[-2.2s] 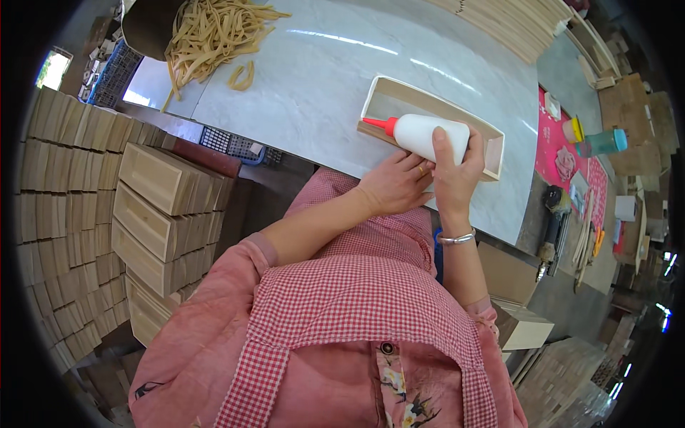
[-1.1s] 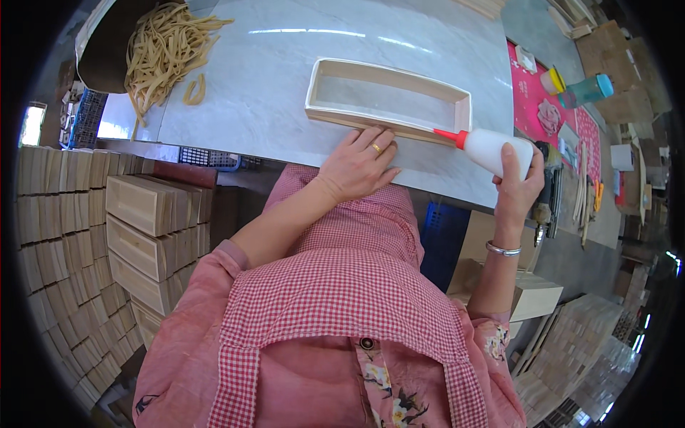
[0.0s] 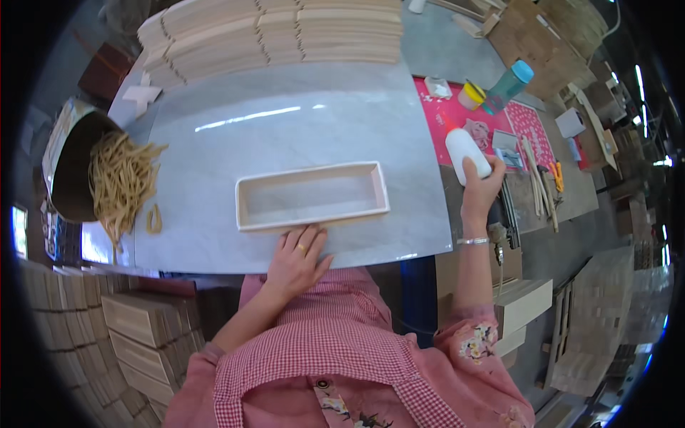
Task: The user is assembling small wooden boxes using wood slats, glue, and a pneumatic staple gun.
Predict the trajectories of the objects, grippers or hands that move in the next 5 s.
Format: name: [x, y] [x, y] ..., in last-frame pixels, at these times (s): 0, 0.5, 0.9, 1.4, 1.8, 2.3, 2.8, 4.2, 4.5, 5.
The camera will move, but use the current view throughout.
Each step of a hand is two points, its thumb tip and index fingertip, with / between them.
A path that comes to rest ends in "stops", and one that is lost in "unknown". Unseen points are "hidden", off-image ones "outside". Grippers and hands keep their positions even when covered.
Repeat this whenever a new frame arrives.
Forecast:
white glue bottle with red nozzle: [466, 153] [455, 119] stops
wide thin wooden panel: hidden hidden hidden [507, 347] [592, 318] [301, 214] [308, 180] [307, 198] [312, 197] [316, 200]
left hand: [329, 254]/[322, 231] [315, 260]/[312, 232] [310, 250]/[310, 226] [313, 245]/[314, 223] [333, 261]/[333, 234] [247, 232]/[259, 225] [225, 215]/[225, 202] [244, 230]/[239, 225] stops
right hand: [468, 160]/[482, 157] [455, 123]/[463, 126] [571, 308]/[560, 317] [485, 348]/[484, 362] [565, 332]/[561, 338] [353, 226]/[328, 202] [376, 197]/[362, 154] [367, 215]/[360, 179] [402, 201]/[406, 185] [397, 217]/[398, 217]

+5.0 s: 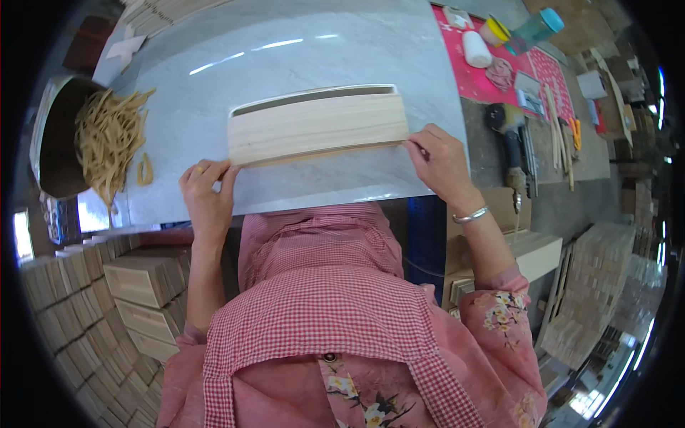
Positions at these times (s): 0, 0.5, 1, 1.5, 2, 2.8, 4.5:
narrow wooden strip: hidden [564, 120] [553, 121] [569, 77] [293, 102] [308, 90] [309, 90]
left hand: [234, 172]/[230, 167] [194, 186]/[177, 163] unknown
right hand: [411, 146]/[411, 146] [535, 129]/[538, 121] [555, 159]/[554, 163] [612, 163]/[606, 158] [425, 84]/[419, 83] [403, 79]/[399, 76] [403, 78]/[399, 77]

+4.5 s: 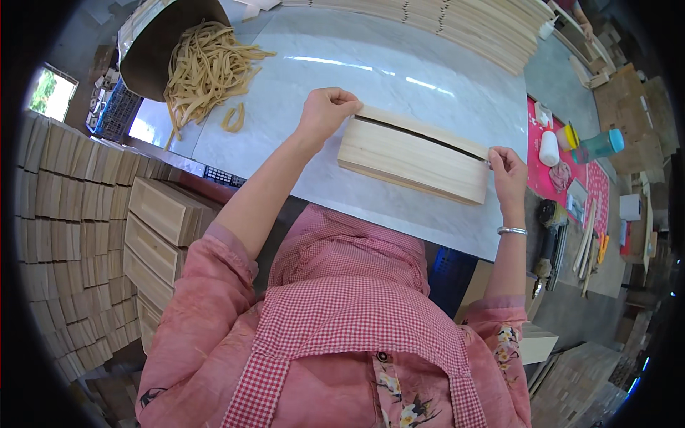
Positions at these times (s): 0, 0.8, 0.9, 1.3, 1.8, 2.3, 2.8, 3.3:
wide thin wooden panel: [414, 159] [414, 159] [414, 159] [413, 159] [427, 164] [414, 158] [419, 158] [425, 157]
narrow wooden strip: [423, 129] [420, 133] [421, 133] [420, 132] [438, 139] [421, 135] stops
left hand: [355, 106]/[357, 105] [342, 118]/[344, 117] [340, 120]/[343, 118] [336, 126]/[339, 122] [433, 183]/[447, 127] [453, 200]/[468, 153] [451, 200]/[464, 157] [447, 200]/[461, 158]
right hand: [493, 153]/[489, 151] [491, 167]/[488, 166] [490, 170]/[487, 168] [485, 170]/[485, 167] [481, 172]/[483, 169] [477, 173]/[481, 169] stops

